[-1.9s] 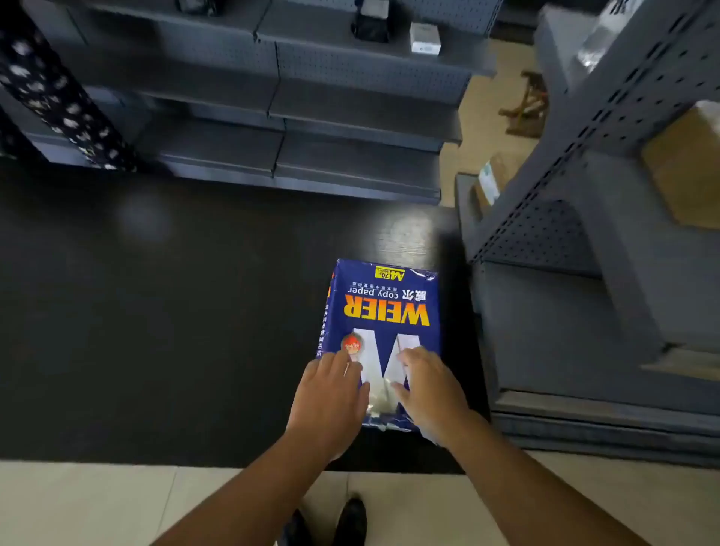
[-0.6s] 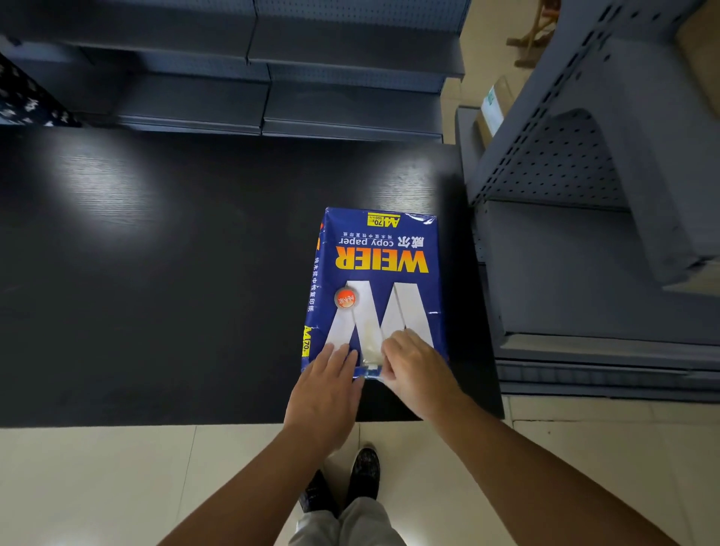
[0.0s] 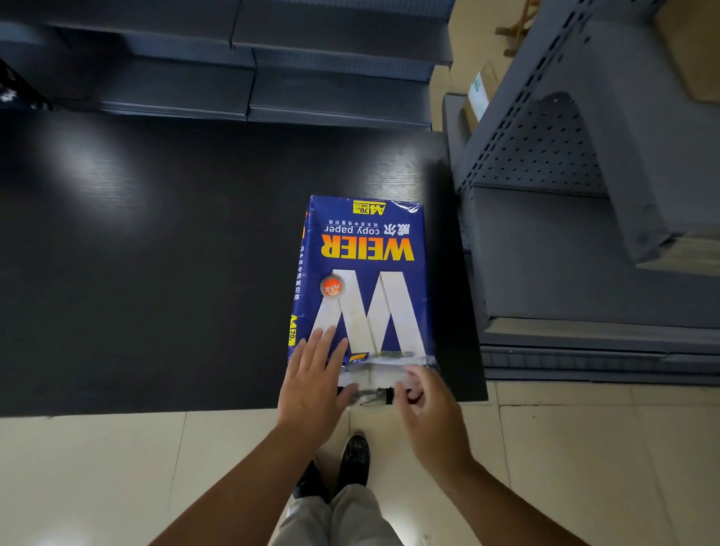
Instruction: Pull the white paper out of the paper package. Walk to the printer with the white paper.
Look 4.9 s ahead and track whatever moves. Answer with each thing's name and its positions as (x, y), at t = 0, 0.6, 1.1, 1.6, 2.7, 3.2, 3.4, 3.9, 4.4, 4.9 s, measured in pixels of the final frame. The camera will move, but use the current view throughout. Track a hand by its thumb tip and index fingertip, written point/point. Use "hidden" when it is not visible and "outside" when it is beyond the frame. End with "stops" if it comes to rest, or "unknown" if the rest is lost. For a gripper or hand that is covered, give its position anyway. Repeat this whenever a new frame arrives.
blue copy paper package: (363, 281) (362, 282) (362, 281) (362, 281) (367, 298) (367, 298) (367, 298) hidden hidden hidden
white paper sheets: hidden (378, 376) (375, 377) (376, 370) (383, 530) outside outside outside outside outside
left hand: (357, 384)/(342, 340) (358, 383)/(342, 339) (357, 385)/(342, 339) (352, 384)/(335, 343) outside outside outside unknown
right hand: (397, 387)/(399, 373) (405, 369)/(414, 362) (402, 364)/(412, 364) (410, 379)/(416, 355) (453, 543)/(446, 487) outside outside outside outside outside

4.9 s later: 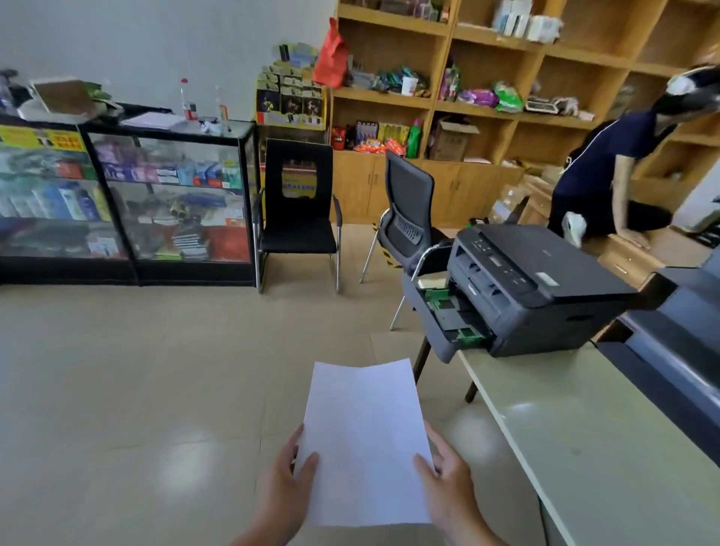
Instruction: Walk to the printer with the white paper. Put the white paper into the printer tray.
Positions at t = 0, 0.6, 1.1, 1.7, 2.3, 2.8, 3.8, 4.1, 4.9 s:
white paper sheets: (364, 442) (363, 289) (399, 275) (427, 289) (440, 293) (435, 301) (454, 297) stops
left hand: (314, 458)/(305, 426) (331, 295)/(328, 282) (377, 266)/(383, 257) (412, 275)/(419, 272) (421, 274)/(428, 269) (411, 293)/(416, 293) (431, 278)/(436, 280) (433, 280)/(441, 282) (439, 284)/(445, 281)
right hand: (418, 462)/(420, 425) (392, 303)/(398, 285) (414, 295)/(426, 291) (434, 312)/(448, 312) (435, 317)/(449, 320) (436, 319)/(453, 321) (471, 321)/(477, 326) (472, 319)/(479, 325) (461, 336)/(460, 334)

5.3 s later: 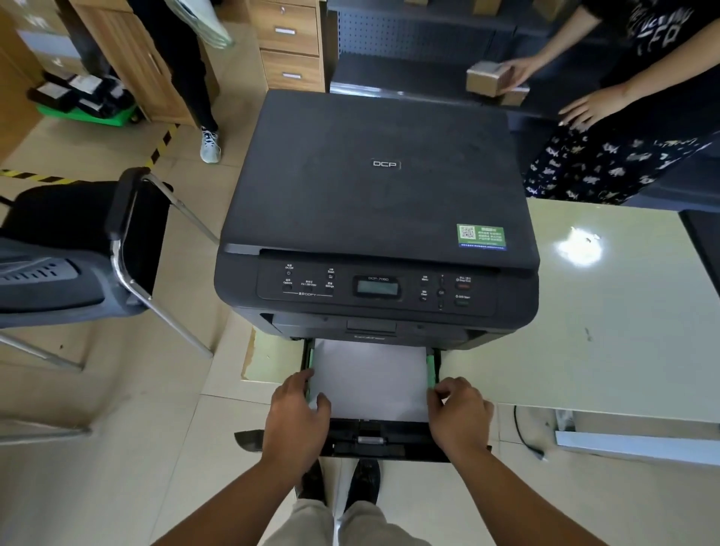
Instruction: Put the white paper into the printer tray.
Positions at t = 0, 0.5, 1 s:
left hand: (323, 395)/(311, 368) (328, 466)/(325, 441) (340, 518)/(341, 484)
right hand: (434, 391)/(433, 397) (388, 468)/(397, 483) (382, 506)/(381, 477)

